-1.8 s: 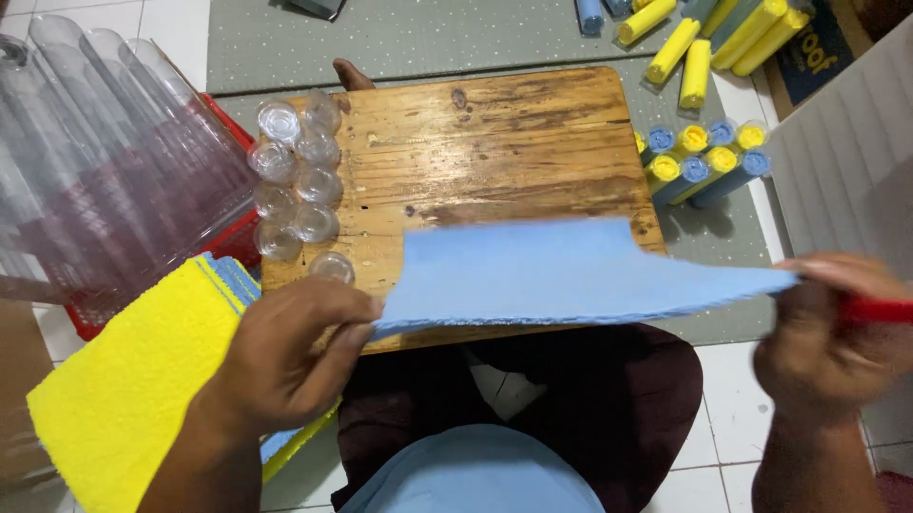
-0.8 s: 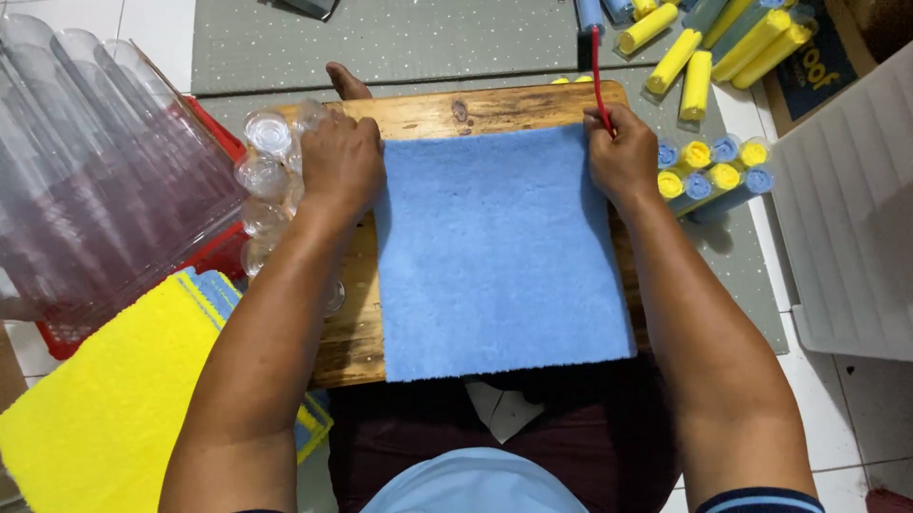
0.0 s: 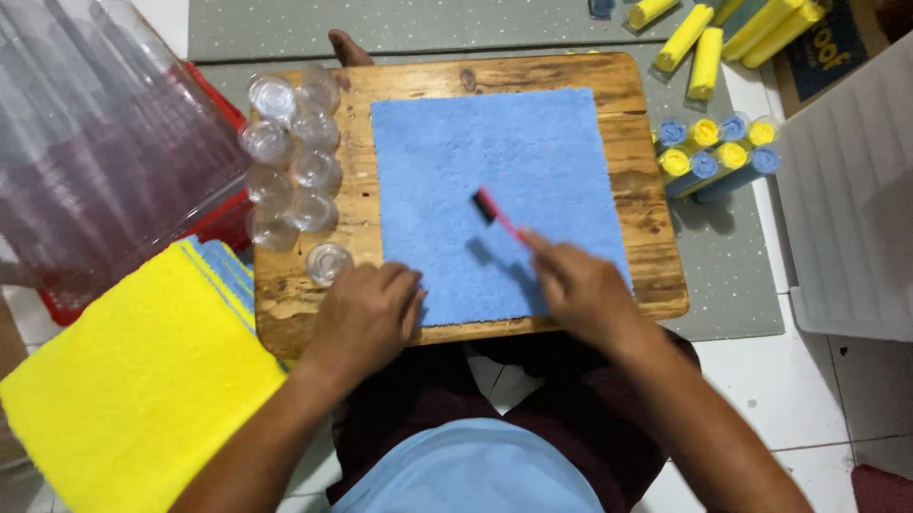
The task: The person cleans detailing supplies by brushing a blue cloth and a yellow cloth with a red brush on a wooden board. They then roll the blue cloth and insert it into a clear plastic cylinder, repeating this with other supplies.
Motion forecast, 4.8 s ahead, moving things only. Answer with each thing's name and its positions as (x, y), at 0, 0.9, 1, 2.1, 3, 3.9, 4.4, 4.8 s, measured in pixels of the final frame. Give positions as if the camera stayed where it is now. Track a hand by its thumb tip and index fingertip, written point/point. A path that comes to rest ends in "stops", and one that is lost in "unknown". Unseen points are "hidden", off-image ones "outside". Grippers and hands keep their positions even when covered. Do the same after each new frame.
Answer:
red brush with black bristles: (511, 228) (533, 293) (612, 292) (658, 273) (627, 276) (616, 265) (429, 257) (594, 249)
left hand: (421, 294)/(416, 279) (404, 302)/(393, 311) (402, 300)/(391, 309) (406, 303)/(394, 300) (407, 295)/(398, 291) (411, 296)/(404, 267) (412, 300)/(404, 260) (409, 299)/(402, 259)
right hand: (540, 266)/(523, 236) (565, 338)/(539, 304) (633, 338)/(618, 301) (665, 317)/(660, 283) (648, 326)/(634, 288) (639, 313)/(621, 276) (468, 287)/(436, 260) (619, 293)/(599, 259)

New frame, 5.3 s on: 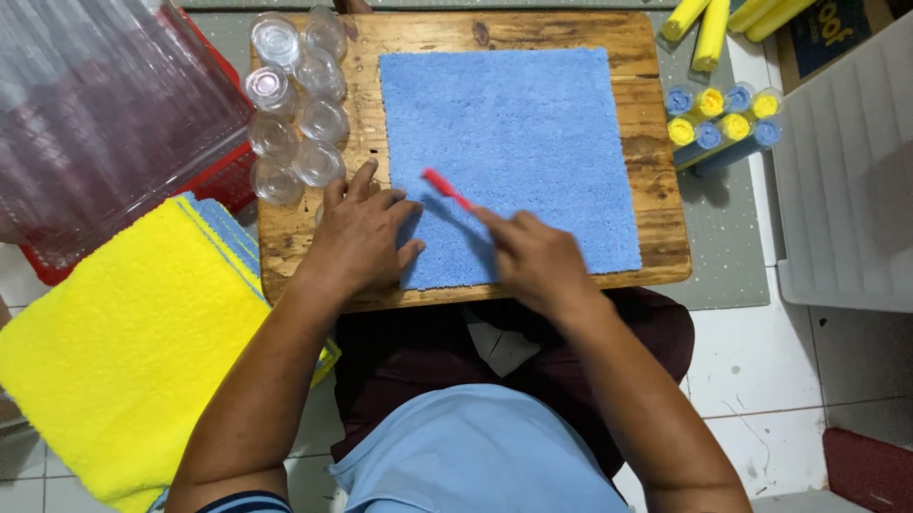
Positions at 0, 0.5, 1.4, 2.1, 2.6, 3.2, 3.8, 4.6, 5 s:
red brush with black bristles: (459, 200) (595, 204) (569, 191) (436, 178) (661, 169) (490, 160) (487, 149) (626, 136) (445, 142)
left hand: (417, 243)/(416, 210) (419, 241)/(413, 206) (427, 240)/(410, 198) (417, 226)/(409, 187) (417, 224)/(408, 189) (415, 208)/(404, 175) (416, 199)/(407, 167) (423, 190)/(406, 165) (418, 190)/(406, 155)
right hand: (496, 239)/(466, 207) (622, 248)/(603, 215) (599, 231)/(573, 197) (471, 214)/(443, 190) (677, 221)/(668, 182) (523, 202)/(497, 182) (519, 189)/(495, 157) (647, 184)/(626, 144) (480, 178)/(452, 153)

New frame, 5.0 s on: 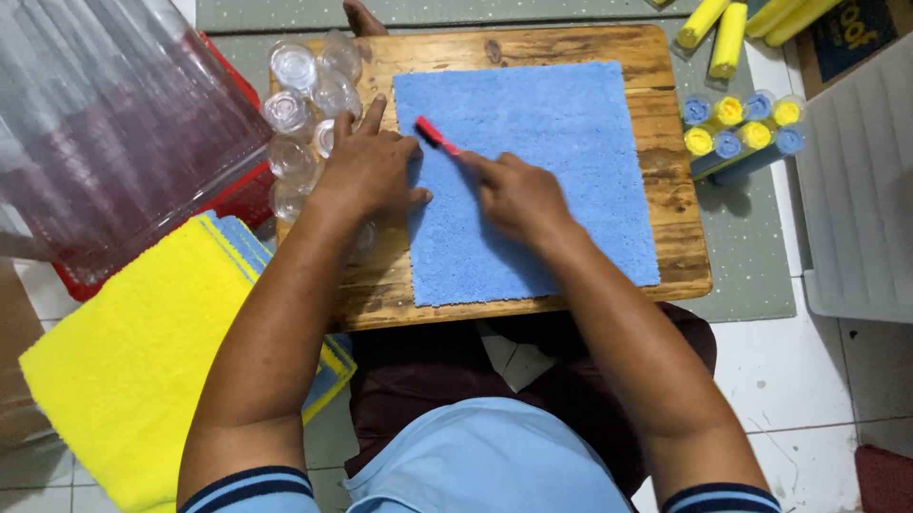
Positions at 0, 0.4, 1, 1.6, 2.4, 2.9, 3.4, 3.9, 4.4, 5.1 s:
red brush with black bristles: (451, 148) (650, 136) (490, 132) (492, 118) (607, 86) (522, 112) (554, 83) (545, 102) (669, 118) (674, 227)
left hand: (426, 196)/(414, 163) (430, 196)/(414, 155) (428, 193)/(417, 139) (424, 174)/(418, 139) (429, 167)/(417, 127) (425, 168)/(414, 124) (428, 155)/(416, 108) (423, 160)/(406, 119) (419, 157)/(402, 119) (437, 341)/(435, 317)
right hand: (485, 182)/(458, 159) (666, 178)/(651, 148) (509, 156)/(485, 139) (523, 162)/(497, 130) (628, 139)/(613, 107) (538, 136)/(520, 129) (542, 115)/(556, 99) (569, 133)/(551, 112) (681, 159)/(672, 129) (656, 262)/(654, 236)

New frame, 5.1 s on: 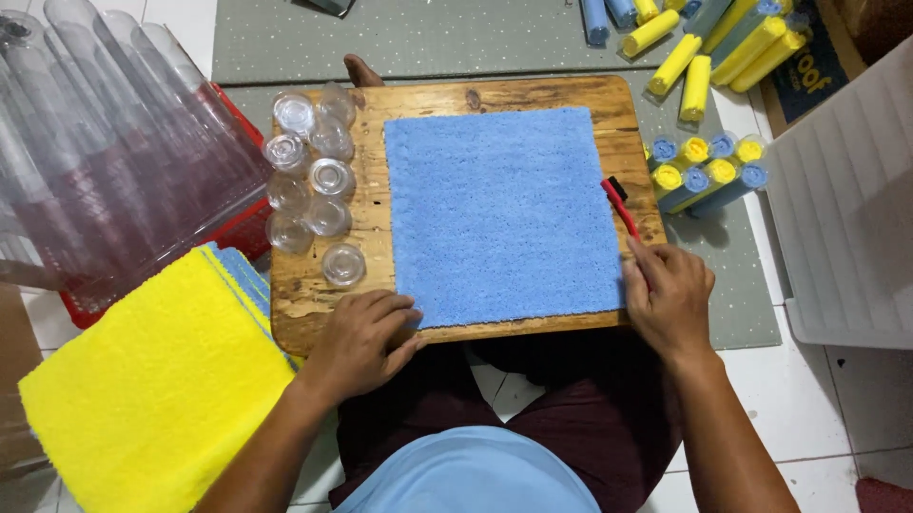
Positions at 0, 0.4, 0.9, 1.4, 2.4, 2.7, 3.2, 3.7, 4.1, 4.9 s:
blue microfiber cloth: (502, 217) (501, 216) (497, 242) (495, 244) (490, 183) (488, 188) (484, 183) (460, 154) (444, 144) (475, 205)
red brush with black bristles: (628, 221) (616, 261) stops
left hand: (421, 340)/(419, 317) (416, 325)/(413, 317) (415, 370)/(407, 353) (396, 351)/(392, 349) (380, 133)/(382, 141) (382, 141)/(382, 142) (383, 144)/(382, 145) (355, 50)/(367, 36) outside/(373, 1) (499, 126)/(499, 105)
right hand: (628, 264)/(624, 239) (594, 302)/(590, 300) (593, 343)/(592, 325) (607, 342)/(600, 324) (564, 131)/(562, 120) (563, 137)/(559, 125) (560, 133)/(557, 126) (592, 209)/(573, 194) (520, 277)/(500, 239) (521, 295)/(524, 271)

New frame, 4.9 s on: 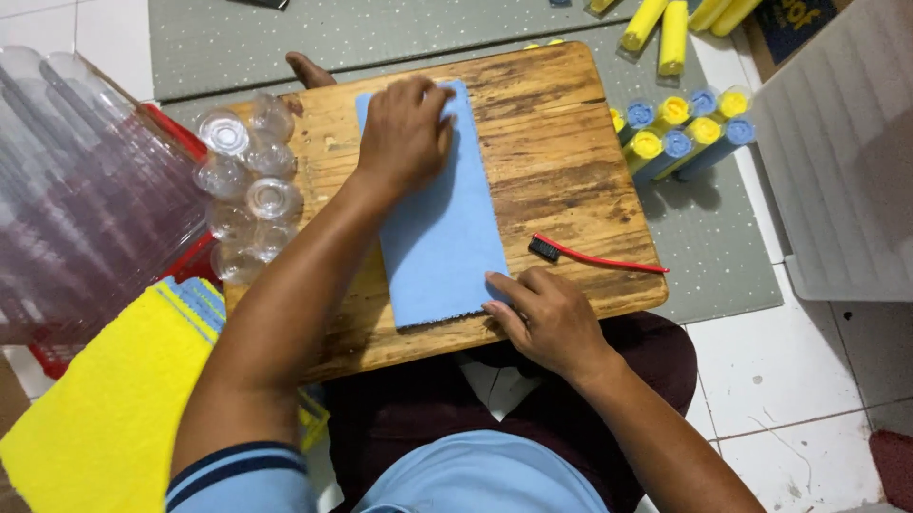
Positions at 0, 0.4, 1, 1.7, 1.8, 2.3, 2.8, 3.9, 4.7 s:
blue microfiber cloth: (435, 207) (436, 198) (435, 197) (427, 195) (427, 195) (423, 195) (417, 200) (428, 175) (419, 172)
left hand: (450, 116)/(447, 92) (460, 190)/(438, 142) (464, 158)/(446, 110) (416, 252)/(421, 227) (412, 314)/(417, 279) (408, 313)/(405, 303) (412, 296)/(414, 277) (378, 197)/(387, 205) (404, 205)/(385, 186)
right hand: (491, 303)/(492, 276) (461, 332)/(461, 288) (379, 315)/(373, 277) (471, 314)/(467, 294) (477, 311)/(471, 296) (447, 317)/(443, 295) (453, 298)/(453, 288) (466, 183)/(466, 119) (451, 168)/(438, 162)

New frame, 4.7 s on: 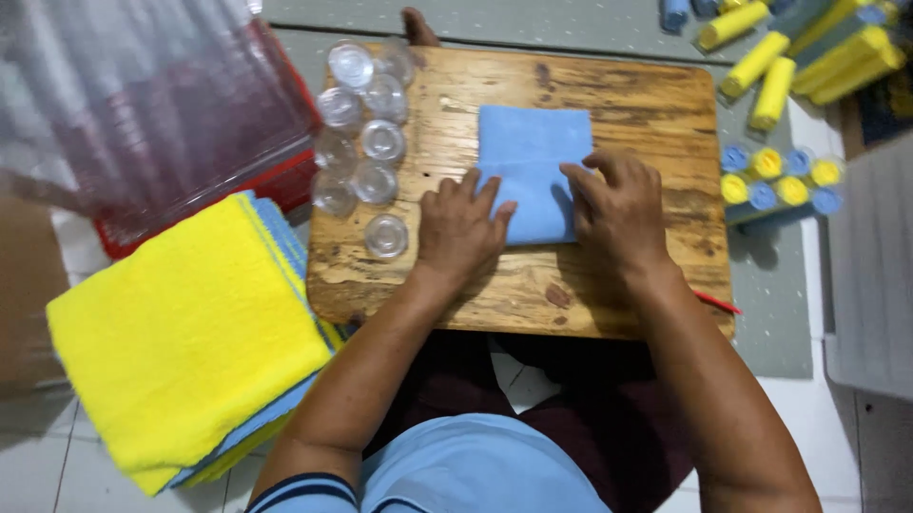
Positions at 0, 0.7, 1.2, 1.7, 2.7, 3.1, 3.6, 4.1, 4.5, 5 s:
blue microfiber cloth: (534, 175) (530, 164) (530, 164) (530, 164) (530, 164) (550, 178) (555, 186) (550, 209) (556, 207) (545, 201)
clear plastic cylinder: hidden hidden outside outside (529, 199) stops
left hand: (516, 203)/(497, 179) (305, 127)/(297, 113) outside unknown
right hand: (573, 181)/(563, 172) (357, 116)/(333, 89) (199, 32)/outside (276, 7)/outside (531, 232)/(548, 188) (561, 154)/(570, 115) (568, 152)/(557, 123) (584, 197)/(568, 194) (576, 248)/(580, 210) (564, 250)/(571, 209)

